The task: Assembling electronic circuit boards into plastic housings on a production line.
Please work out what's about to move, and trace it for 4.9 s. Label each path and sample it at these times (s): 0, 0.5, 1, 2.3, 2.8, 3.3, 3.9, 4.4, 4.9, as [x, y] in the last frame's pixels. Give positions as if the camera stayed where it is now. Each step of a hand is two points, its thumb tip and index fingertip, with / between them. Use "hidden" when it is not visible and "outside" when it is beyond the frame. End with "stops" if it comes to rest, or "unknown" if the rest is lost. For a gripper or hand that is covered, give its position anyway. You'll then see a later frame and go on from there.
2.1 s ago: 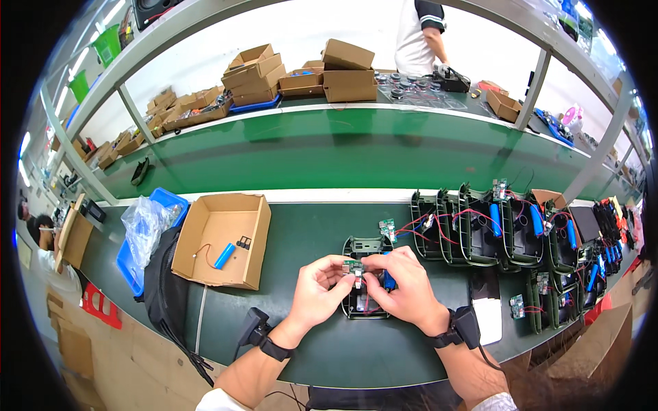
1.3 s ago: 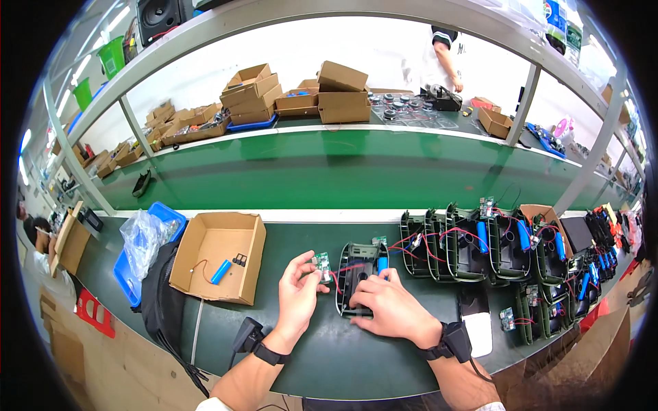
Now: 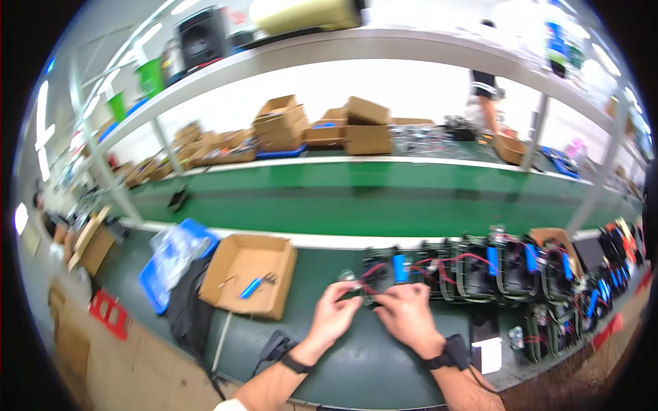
blue cylindrical battery with wires: [250, 289] [250, 289] [281, 271] hidden hidden hidden [388, 291] [399, 298] [406, 292]
small green circuit board: hidden hidden hidden hidden hidden hidden [363, 288] [388, 297] [389, 295]
left hand: [360, 299]/[354, 284] [269, 283]/[259, 268] [286, 280]/[281, 272] unknown
right hand: [381, 312]/[380, 300] [391, 304]/[396, 281] [373, 321]/[372, 300] [351, 320]/[354, 312] [347, 320]/[350, 312] [347, 314]/[357, 290] [387, 299]/[390, 277] [401, 305]/[401, 287] [405, 292]/[406, 282]

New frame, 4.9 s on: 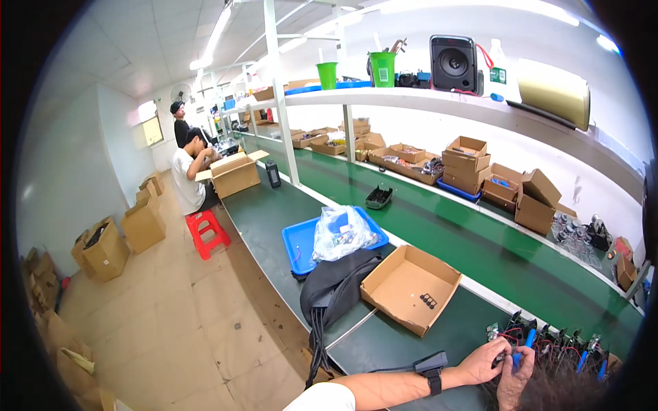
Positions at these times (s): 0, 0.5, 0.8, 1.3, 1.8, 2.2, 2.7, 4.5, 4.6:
small green circuit board: [501, 357] [503, 354] [503, 355] [504, 359] [503, 364] [498, 362] [490, 350] stops
left hand: [502, 362]/[507, 352] [505, 360]/[512, 343] [505, 361]/[513, 344] [504, 365]/[514, 348] [500, 370]/[511, 353] [498, 368]/[509, 353] [492, 354]/[499, 345] stops

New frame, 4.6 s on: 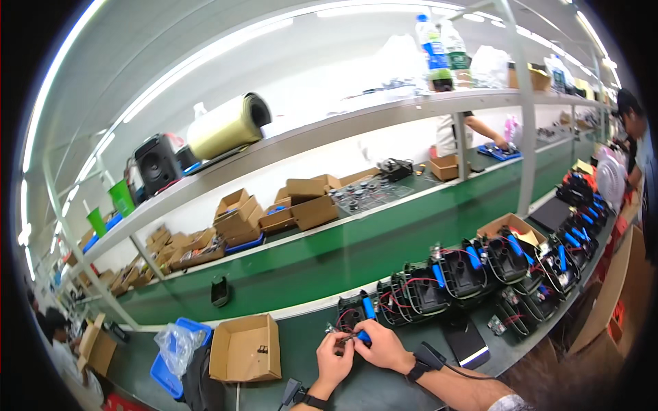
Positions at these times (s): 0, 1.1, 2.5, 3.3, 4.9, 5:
blue cylindrical battery with wires: [364, 338] [373, 333] [367, 325] [375, 319] [378, 334] [378, 334]
shallow open cardboard box: [246, 348] [246, 348] [246, 348] [246, 348] [198, 298] [156, 296]
small green circuit board: [341, 343] [347, 340] [341, 336] [360, 338] [357, 332] [357, 331]
left hand: [351, 339]/[348, 335] [352, 340]/[347, 338] [339, 338]/[338, 336] [366, 349]/[369, 346] [236, 354]/[223, 352] [182, 347]/[168, 342]
right hand: [355, 341]/[358, 328] [364, 335]/[364, 323] [364, 334]/[352, 329] [372, 327]/[359, 322] [366, 335]/[365, 331] [365, 335]/[364, 331]

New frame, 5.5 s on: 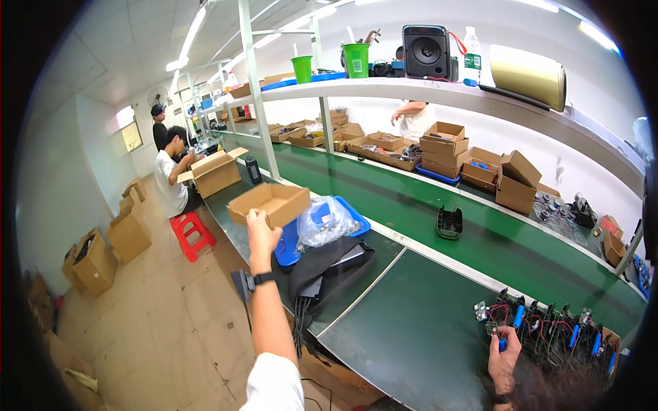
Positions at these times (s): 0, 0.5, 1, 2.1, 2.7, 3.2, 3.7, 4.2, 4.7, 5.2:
blue cylindrical battery with wires: [503, 343] [499, 345] [496, 345] [507, 341] [496, 349] [505, 347] [497, 332] [485, 334] [514, 341] [484, 340]
shallow open cardboard box: [269, 204] [255, 198] stops
small green circuit board: [491, 328] [488, 329] [485, 329] [500, 327] [479, 334] [462, 297] [454, 311] [439, 298] [445, 312] [447, 314]
dark green plastic housing: [449, 222] [449, 222] [449, 222] [463, 296] [463, 347] stops
left hand: [270, 226]/[259, 214] [298, 223]/[283, 205] [450, 240]/[448, 225] [451, 326]/[457, 317] [487, 339]/[492, 314] [471, 309]/[468, 289] [455, 320]/[461, 306] [454, 313]/[450, 301] [457, 321]/[453, 314] [456, 322]/[452, 315]
right hand: [492, 337]/[496, 333] [491, 338]/[494, 334] [487, 338]/[490, 332] [501, 333]/[505, 329] [488, 342]/[490, 337] [503, 339]/[503, 334] [497, 333]/[502, 319] [485, 345]/[493, 335] [525, 327]/[520, 319] [482, 348]/[485, 340]

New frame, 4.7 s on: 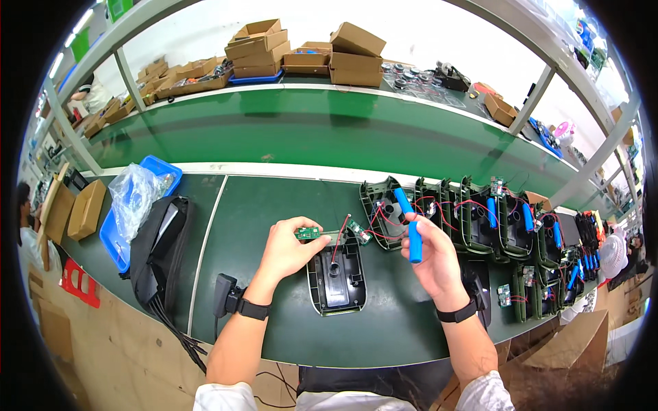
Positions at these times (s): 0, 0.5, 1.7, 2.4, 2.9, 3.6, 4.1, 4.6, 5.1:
blue cylindrical battery with wires: [414, 242] [370, 256] [359, 254] [363, 257] [363, 261] [369, 268] stops
small green circuit board: [306, 233] [311, 234] [309, 235] [316, 215] [329, 233] [348, 244] [353, 245] [357, 243] [364, 248]
left hand: [327, 239]/[318, 231] [327, 239]/[318, 232] [327, 241]/[321, 233] [318, 223]/[323, 206] [331, 236]/[340, 217] [344, 245]/[347, 231] [351, 255]/[344, 239] [351, 257]/[341, 243] [359, 268]/[351, 246]
right hand: [422, 223]/[410, 212] [374, 266]/[371, 257] [368, 296]/[362, 279] [381, 281]/[370, 277] [377, 257]/[367, 250] [374, 261]/[374, 253] [374, 257]/[373, 244] [373, 257]/[376, 253] [374, 263]/[378, 259]

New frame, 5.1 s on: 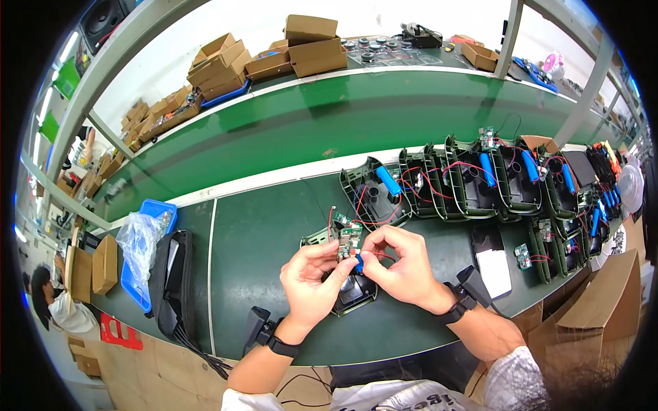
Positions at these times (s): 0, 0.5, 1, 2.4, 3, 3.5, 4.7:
blue cylindrical battery with wires: [359, 263] [359, 264] [359, 264] [340, 260] stops
small green circuit board: [350, 241] [352, 242] [352, 244] [353, 255] [309, 230] [313, 229] [332, 227]
left hand: [349, 262]/[336, 243] [350, 262]/[339, 240] [350, 263]/[341, 247] [337, 259]/[334, 248] [299, 235]/[292, 233] [309, 243]/[299, 236] [326, 241]/[317, 225]
right hand: [363, 255]/[367, 250] [363, 258]/[367, 252] [360, 259]/[366, 255] [364, 258]/[360, 239] [333, 231]/[327, 222] [338, 232]/[336, 211] [343, 245]/[361, 235]

